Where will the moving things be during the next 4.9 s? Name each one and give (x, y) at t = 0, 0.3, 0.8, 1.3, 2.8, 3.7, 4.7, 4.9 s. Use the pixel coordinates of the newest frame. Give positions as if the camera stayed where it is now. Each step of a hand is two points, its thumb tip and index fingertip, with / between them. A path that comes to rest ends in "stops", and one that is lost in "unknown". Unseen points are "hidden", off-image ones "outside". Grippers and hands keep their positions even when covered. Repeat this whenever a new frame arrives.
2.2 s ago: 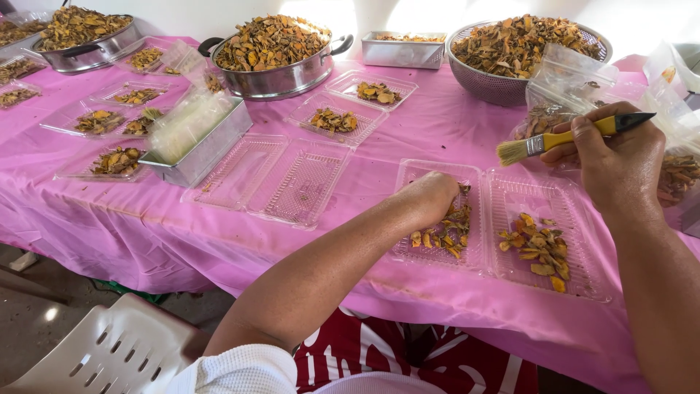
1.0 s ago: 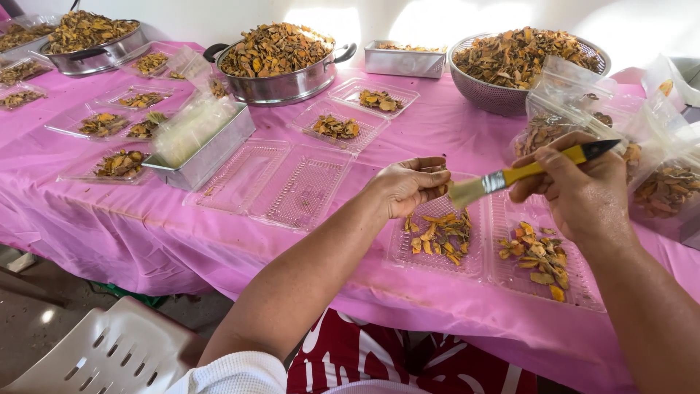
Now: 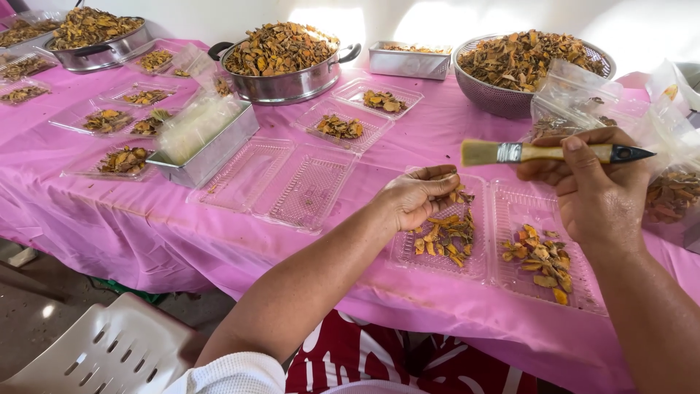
yellow-handled paintbrush: (550, 153) (534, 181) (573, 149) (572, 152) (525, 186) (534, 170) (540, 168) (525, 171)
dried turmeric slice: (456, 188) (460, 194) (499, 199) hidden hidden hidden hidden hidden
left hand: (453, 182)/(455, 170) (458, 186)/(459, 173) (495, 194)/(499, 177) (537, 246)/(560, 242) (457, 192)/(454, 183) (446, 193)/(448, 185) (456, 193)/(454, 190) (456, 195)/(455, 192)
right hand: (568, 141)/(578, 143) (541, 162)/(538, 177) (587, 130)/(596, 137) (576, 136)/(585, 140) (527, 171)/(523, 176) (544, 155)/(547, 162) (549, 154)/(552, 161) (533, 160)/(535, 166)

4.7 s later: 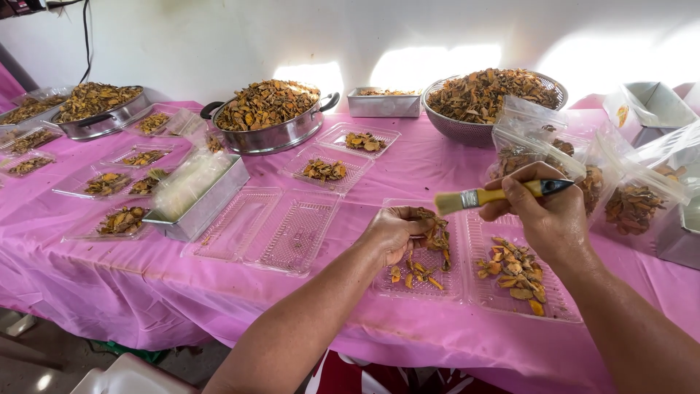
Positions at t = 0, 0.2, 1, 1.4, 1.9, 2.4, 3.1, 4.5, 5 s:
yellow-handled paintbrush: (500, 195) (487, 198) (504, 188) (516, 185) (531, 177) (536, 176) (530, 179) (518, 187) (474, 214)
dried turmeric slice: (424, 217) (421, 217) (416, 211) (421, 208) (496, 240) hidden hidden hidden hidden
left hand: (433, 222)/(432, 219) (434, 224)/(433, 221) (424, 213)/(422, 207) (421, 212)/(425, 205) (497, 240)/(501, 234) (498, 262)/(542, 261) (411, 273)/(434, 254) (407, 239)/(422, 235) (418, 238)/(417, 225)
right hand: (505, 181)/(509, 188) (493, 187)/(496, 192) (516, 173)/(509, 180) (528, 168)/(523, 181) (548, 157)/(546, 167) (554, 155)/(549, 165) (543, 162)/(535, 168) (520, 167)/(529, 185) (477, 204)/(474, 209)

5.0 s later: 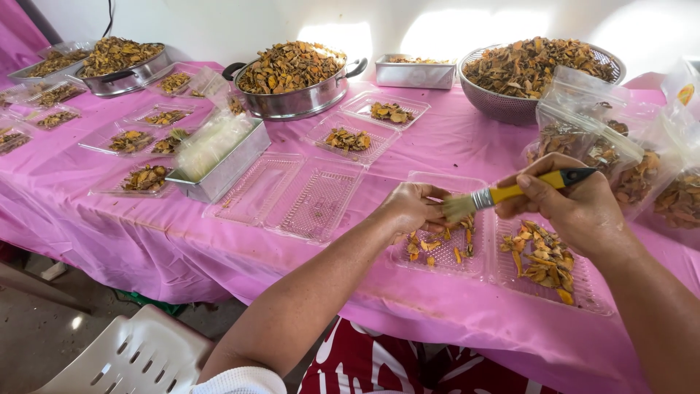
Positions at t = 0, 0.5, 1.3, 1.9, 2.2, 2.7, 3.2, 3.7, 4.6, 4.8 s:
yellow-handled paintbrush: (516, 190) (601, 145) (586, 154) (579, 156) (534, 188) (556, 176) (550, 166) (541, 179) (530, 182) (594, 149)
dried turmeric slice: hidden hidden hidden (471, 214) (468, 208) (464, 198) (460, 188) (453, 193) (453, 184) (463, 196)
left hand: (448, 213)/(447, 200) (526, 214)/(518, 213) (458, 233)/(466, 237) (476, 226)/(480, 215) (458, 212)/(462, 201) (461, 202)/(466, 194) (460, 188)/(463, 182) (460, 201)/(463, 187) (449, 186)/(454, 178) (463, 190)/(462, 181)
right hand: (520, 181)/(517, 185) (619, 122)/(628, 137) (594, 135)/(600, 141) (589, 136)/(596, 144) (542, 172)/(544, 179) (565, 159)/(569, 169) (566, 155)/(568, 159) (549, 165)/(555, 173) (534, 173)/(538, 177) (601, 134)/(603, 140)

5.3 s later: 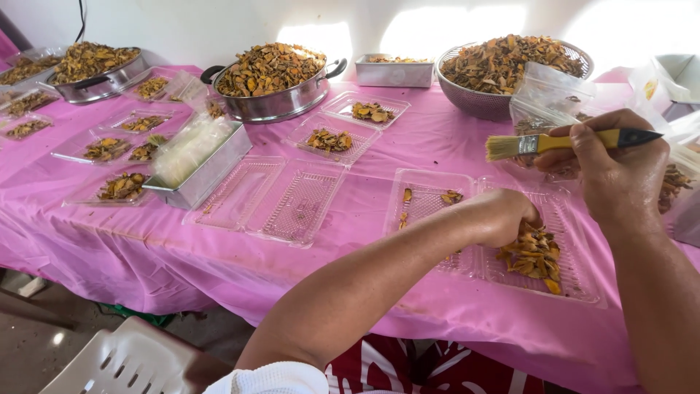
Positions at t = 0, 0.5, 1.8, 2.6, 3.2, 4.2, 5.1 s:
yellow-handled paintbrush: (567, 142) (570, 142) (560, 148) (520, 168) (548, 153) (578, 143) (530, 169)
dried turmeric slice: hidden hidden hidden (448, 198) (451, 177) hidden hidden
left hand: (501, 225)/(540, 229) (478, 189)/(484, 191) (451, 210)/(452, 207) (451, 205)/(448, 198) (450, 175)/(450, 171) (439, 190)/(448, 199) (457, 162)/(463, 160)
right hand: (573, 124)/(576, 127) (575, 125)/(581, 134) (562, 133)/(570, 137) (525, 153)/(533, 159) (555, 135)/(556, 142) (587, 122)/(594, 131) (536, 155)/(542, 159)

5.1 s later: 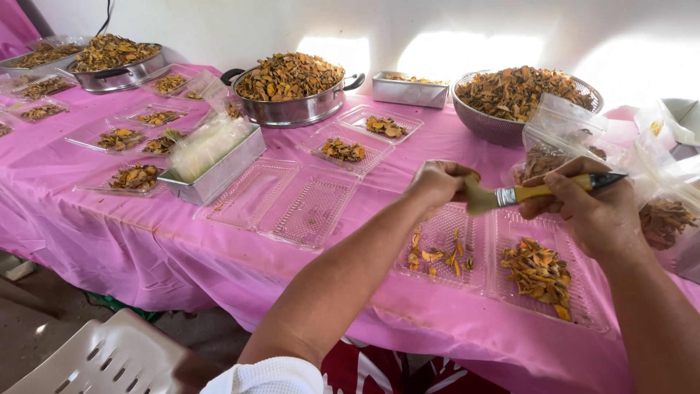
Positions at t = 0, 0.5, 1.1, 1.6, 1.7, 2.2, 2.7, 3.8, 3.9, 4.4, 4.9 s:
yellow-handled paintbrush: (541, 192) (600, 167) (570, 178) (569, 180) (569, 180) (564, 181) (559, 181) (589, 169) (581, 170) (526, 200) (514, 226)
pinch of dried turmeric slices: hidden hidden hidden (468, 264) (474, 268) (464, 266) (458, 248) hidden hidden hidden hidden
left hand: (470, 179)/(476, 178) (543, 230)/(533, 233) (444, 276)/(460, 260) (457, 275)/(461, 271) (466, 280)/(479, 270) (440, 255)/(476, 264) (455, 253)/(471, 254) (540, 235)/(545, 219) (545, 244)/(556, 226) (479, 177)/(499, 165) (432, 185)/(449, 154)
right hand: (548, 179)/(554, 183) (609, 146)/(612, 162) (575, 166)/(577, 173) (569, 165)/(572, 175) (569, 167)/(573, 175) (564, 171)/(565, 180) (563, 168)/(567, 178) (601, 149)/(608, 161) (591, 152)/(597, 158) (524, 216)/(509, 205) (536, 235)/(499, 226)

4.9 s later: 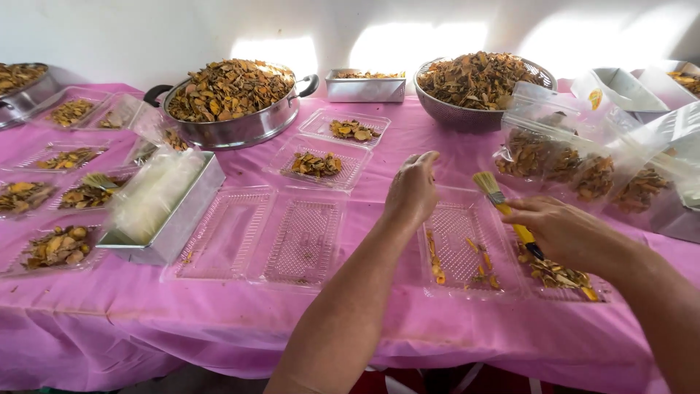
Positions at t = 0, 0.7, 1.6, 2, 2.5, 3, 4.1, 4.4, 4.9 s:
pinch of small turmeric scraps: (435, 260) (435, 260) (423, 284) (429, 285) (451, 295) (474, 295) (479, 279) (483, 204) hidden
left hand: (424, 187)/(434, 152) (428, 195)/(441, 182) (442, 191)/(437, 180) (442, 192)/(436, 192) (443, 193)/(435, 196) (444, 192)/(435, 196) (450, 184)/(450, 188) (484, 192)/(491, 201) (483, 195)/(491, 185)
right hand: (535, 222)/(496, 218) (422, 247)/(426, 234) (439, 296)/(421, 273) (437, 299)/(418, 281) (445, 300)/(421, 297) (510, 291)/(478, 303) (488, 287)/(482, 293) (479, 221)/(476, 206) (481, 204)/(480, 198)

